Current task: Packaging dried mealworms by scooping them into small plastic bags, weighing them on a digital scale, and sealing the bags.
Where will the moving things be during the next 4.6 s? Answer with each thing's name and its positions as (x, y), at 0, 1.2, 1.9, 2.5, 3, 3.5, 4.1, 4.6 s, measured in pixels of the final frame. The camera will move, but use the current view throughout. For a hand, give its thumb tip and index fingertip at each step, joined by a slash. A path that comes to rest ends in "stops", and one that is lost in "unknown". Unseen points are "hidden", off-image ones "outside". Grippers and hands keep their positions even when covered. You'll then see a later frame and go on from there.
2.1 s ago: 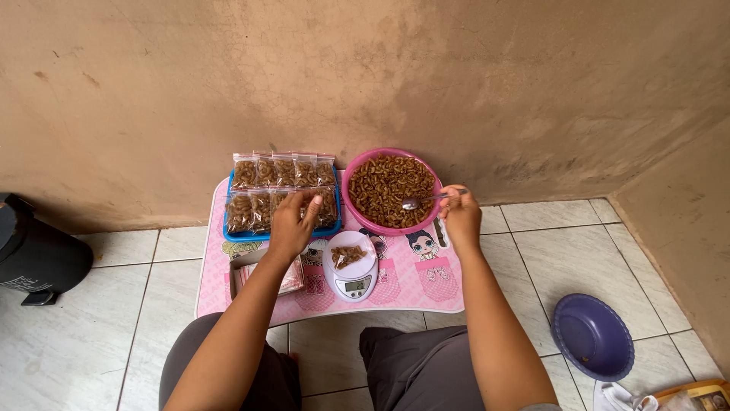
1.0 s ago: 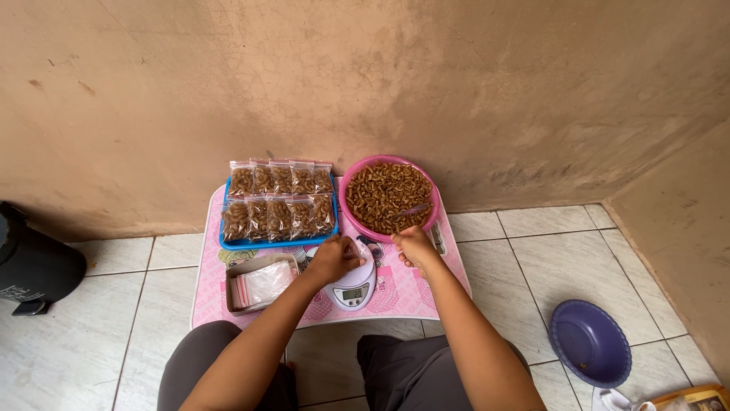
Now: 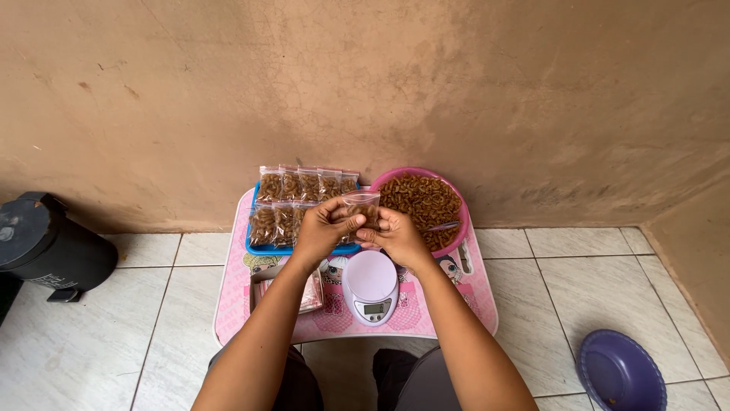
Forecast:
small clear zip bag: (362, 209) (343, 210) (347, 212) stops
left hand: (369, 218)/(362, 200) (344, 198)/(345, 194) (348, 197)/(349, 192) (347, 199)/(349, 196) (347, 200)/(348, 197) (338, 198)/(347, 199) stops
right hand: (355, 231)/(358, 215) (347, 198)/(345, 193) (350, 200)/(348, 197) (353, 202)/(351, 199) (354, 204)/(353, 202) (351, 203)/(350, 199) (355, 198)/(348, 200) (362, 199)/(350, 201)

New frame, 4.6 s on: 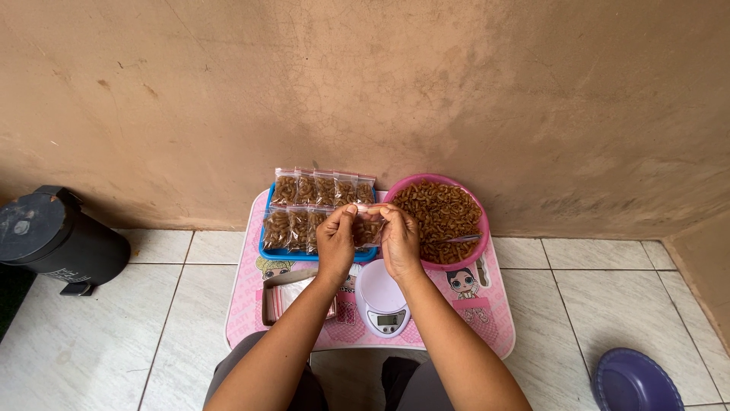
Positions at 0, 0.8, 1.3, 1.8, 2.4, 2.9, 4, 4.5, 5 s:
small clear zip bag: (367, 225) (369, 190) (364, 183) (367, 190) stops
small clear zip bag: hidden hidden hidden hidden hidden hidden (337, 253) (373, 224) (409, 225)
left hand: (353, 206)/(366, 209) (343, 203)/(343, 204) (361, 202)/(360, 195) (357, 205)/(359, 202) (332, 221)/(335, 222) (282, 285)/(285, 278) (319, 264)/(317, 260) (386, 244)/(377, 238) (413, 235)/(411, 232)
right hand: (380, 208)/(368, 210) (370, 197)/(374, 191) (368, 198)/(375, 181) (373, 202)/(381, 185) (369, 235)/(363, 226) (325, 296)/(320, 293) (360, 234)/(349, 231) (380, 236)/(383, 238) (412, 231)/(409, 229)

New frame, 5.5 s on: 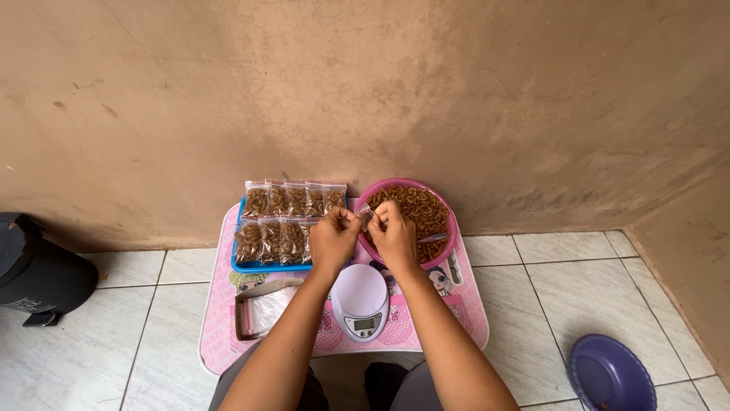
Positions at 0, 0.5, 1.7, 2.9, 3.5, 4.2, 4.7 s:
metal spoon: (429, 239) (429, 239) (429, 239) (427, 234) (434, 219) (418, 219) (420, 217)
small clear zip bag: (364, 216) (361, 214) (373, 235) (363, 223) (367, 230) stops
left hand: (356, 221)/(355, 224) (367, 228)/(362, 232) (380, 244)/(385, 224) (370, 234)/(360, 211) (371, 243)/(366, 220) stops
right hand: (376, 220)/(379, 219) (374, 220)/(369, 216) (375, 233)/(378, 227) (438, 222)/(426, 227) (457, 206)/(441, 212) (443, 202)/(427, 210) (444, 201)/(429, 209)

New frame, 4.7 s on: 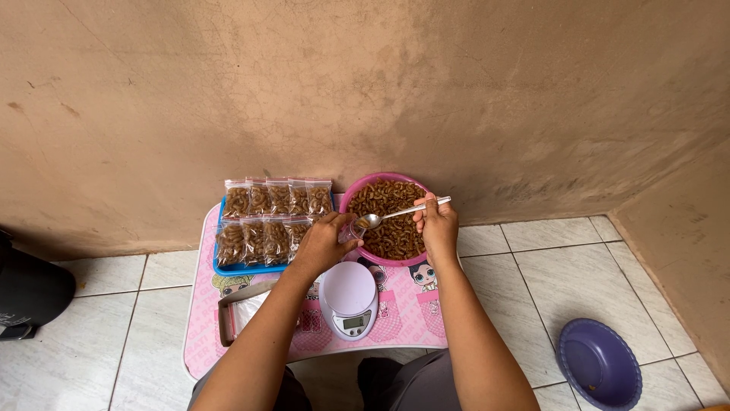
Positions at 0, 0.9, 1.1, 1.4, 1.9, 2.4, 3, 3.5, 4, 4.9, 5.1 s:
right hand: (431, 194)/(415, 203) (416, 212)/(405, 218) (429, 210)/(415, 214) (442, 201)/(426, 207) (432, 196)/(415, 203) (433, 196)/(416, 203) (439, 193)/(423, 199) (425, 209)/(410, 215) (433, 197)/(418, 203) (429, 193)/(414, 201) (435, 195)/(423, 202)

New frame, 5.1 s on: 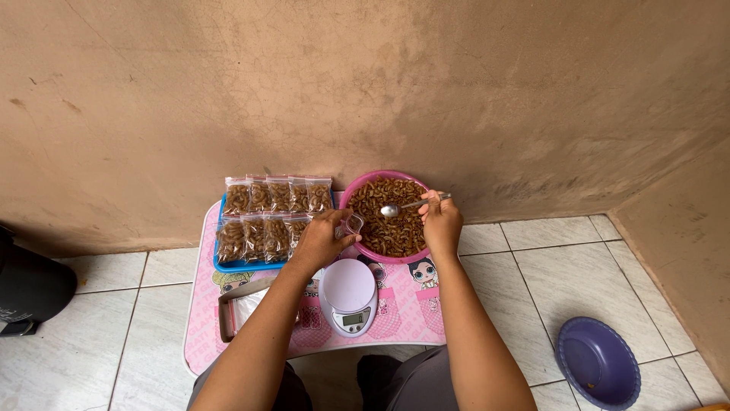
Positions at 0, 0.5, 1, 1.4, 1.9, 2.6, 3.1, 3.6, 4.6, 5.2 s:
metal spoon: (415, 204) (404, 219) (410, 210) (405, 210) (406, 208) (402, 207) (405, 217) (411, 213) (405, 209) (403, 206)
right hand: (434, 192)/(422, 199) (421, 206)/(408, 211) (435, 197)/(421, 202) (428, 194)/(414, 201) (429, 193)/(414, 200) (427, 191)/(413, 199) (418, 205)/(408, 211) (433, 202)/(420, 206) (429, 194)/(416, 201) (427, 192)/(414, 199)

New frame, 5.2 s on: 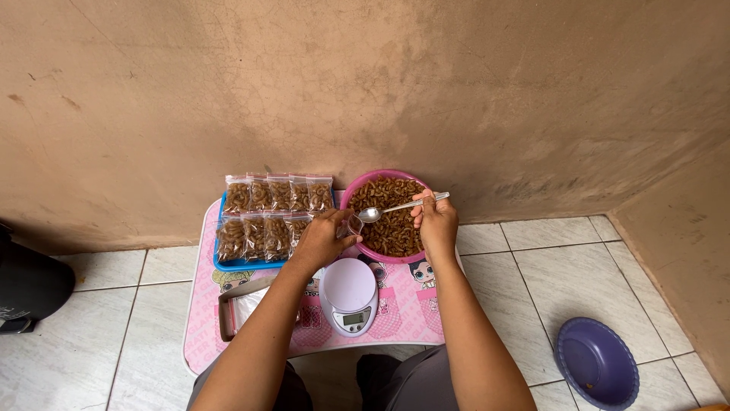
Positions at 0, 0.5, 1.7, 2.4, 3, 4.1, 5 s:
metal spoon: (404, 205) (404, 218) (403, 208) (404, 215) (418, 210) (397, 205) (442, 225)
small clear zip bag: (351, 226) (352, 226) (350, 228) (340, 213) (346, 219) (349, 223) (349, 275)
left hand: (355, 240)/(351, 214) (355, 240)/(350, 214) (355, 241)/(351, 216) (349, 219)/(340, 204) (354, 229)/(343, 207) (358, 235)/(348, 211) (355, 286)/(354, 263)
right hand: (428, 192)/(414, 198) (415, 208)/(405, 212) (426, 195)/(412, 200) (417, 206)/(407, 210) (441, 199)/(427, 202) (422, 194)/(408, 199) (468, 213)/(453, 217)

